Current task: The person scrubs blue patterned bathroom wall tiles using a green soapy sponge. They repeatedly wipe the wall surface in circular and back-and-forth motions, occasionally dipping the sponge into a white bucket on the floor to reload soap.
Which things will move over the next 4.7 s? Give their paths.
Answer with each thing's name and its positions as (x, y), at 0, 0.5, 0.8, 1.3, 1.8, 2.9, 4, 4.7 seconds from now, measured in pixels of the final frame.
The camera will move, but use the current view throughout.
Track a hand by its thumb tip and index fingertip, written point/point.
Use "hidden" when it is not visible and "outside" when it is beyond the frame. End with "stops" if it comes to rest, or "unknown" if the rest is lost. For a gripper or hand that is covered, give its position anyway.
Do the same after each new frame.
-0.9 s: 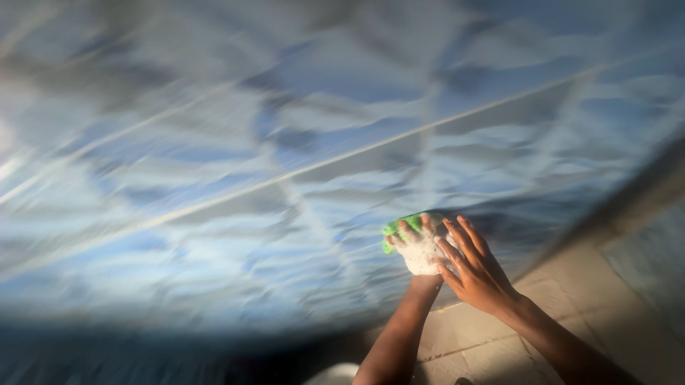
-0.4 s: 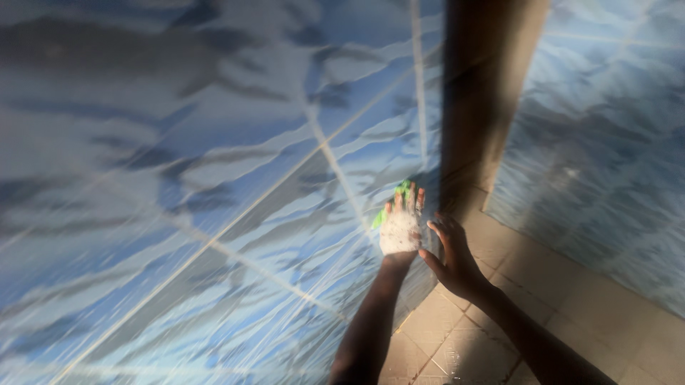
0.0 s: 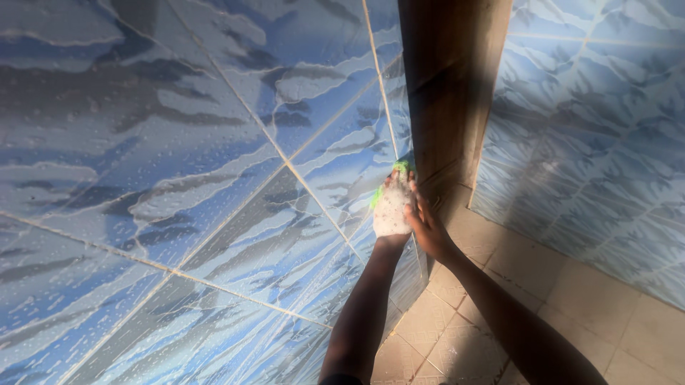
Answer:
green soapy sponge: (393, 182) (421, 158) (424, 64) (382, 33) outside hidden outside (135, 165)
left hand: (413, 197)/(412, 172) (381, 240)/(378, 218) (339, 269)/(331, 249) (318, 269)/(310, 248) (336, 251)/(331, 231) (298, 59)/(287, 40) outside (204, 143)/(128, 112)
right hand: (410, 212)/(415, 187) (415, 175)/(423, 153) (402, 101)/(419, 62) outside (316, 43)/outside (370, 70)/(357, 35) (339, 200)/(325, 165) (357, 210)/(344, 173)

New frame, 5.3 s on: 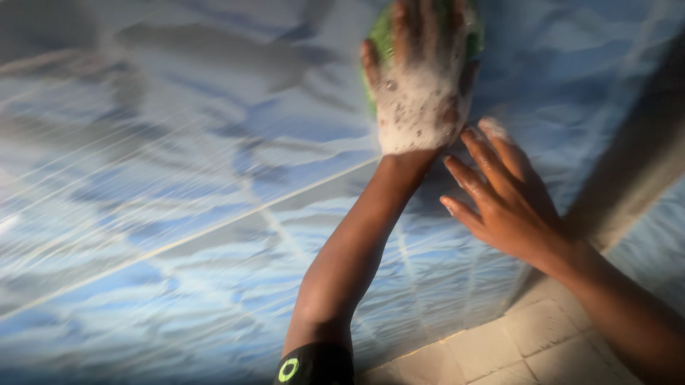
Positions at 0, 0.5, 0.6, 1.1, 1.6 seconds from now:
green soapy sponge: (420, 48) outside outside (513, 52) (399, 112)
left hand: (469, 66)/(453, 7) (556, 3)/outside (563, 8)/outside (514, 92)/(546, 51) (414, 157)/(431, 119)
right hand: (442, 203)/(450, 160) (487, 215)/(506, 173) (490, 223)/(513, 180) (470, 208)/(482, 167) (454, 194)/(460, 157)

